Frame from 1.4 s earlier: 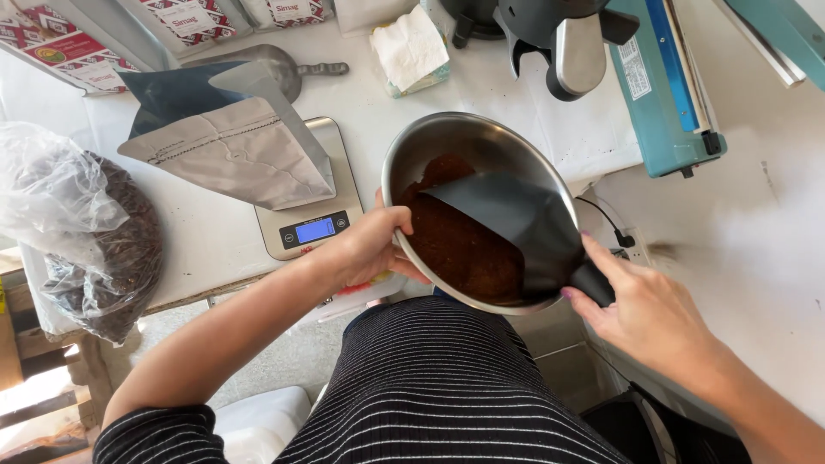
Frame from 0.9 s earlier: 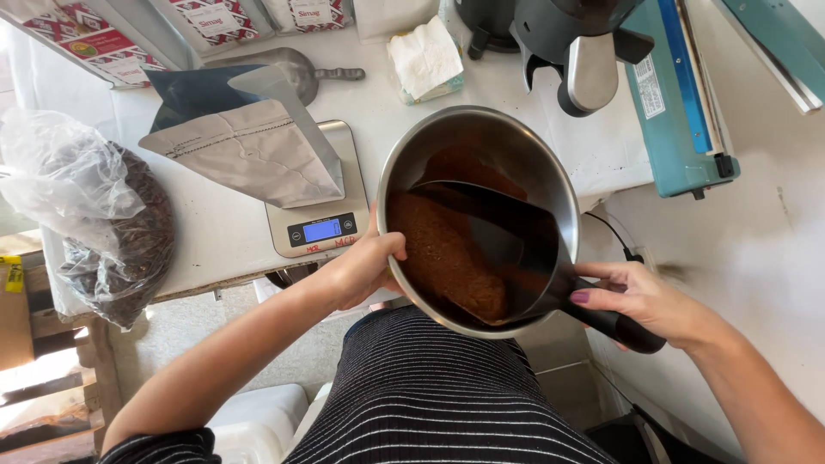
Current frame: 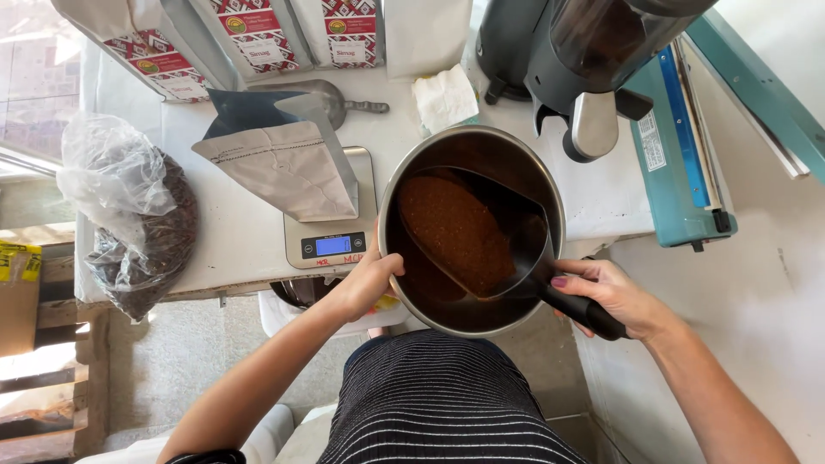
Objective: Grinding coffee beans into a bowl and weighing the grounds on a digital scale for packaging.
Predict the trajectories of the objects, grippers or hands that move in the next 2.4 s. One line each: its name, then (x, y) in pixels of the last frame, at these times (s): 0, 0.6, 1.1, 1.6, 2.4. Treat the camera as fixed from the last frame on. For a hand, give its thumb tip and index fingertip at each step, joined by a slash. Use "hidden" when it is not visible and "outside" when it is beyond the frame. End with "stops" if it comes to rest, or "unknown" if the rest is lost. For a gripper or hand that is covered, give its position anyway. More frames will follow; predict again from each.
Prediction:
stainless steel bowl: (472, 232) (462, 197) (456, 191) (441, 194) (441, 194)
black plastic scoop: (496, 242) (497, 211) (495, 199) (504, 185) outside
left hand: (407, 268)/(386, 212) (409, 247)/(394, 213) (417, 246)/(389, 210) (368, 263)/(336, 213) (250, 149)/(245, 120)
right hand: (554, 283)/(538, 274) (546, 260)/(534, 249) (535, 256)/(525, 258) (530, 265)/(507, 264) (339, 55)/(327, 74)

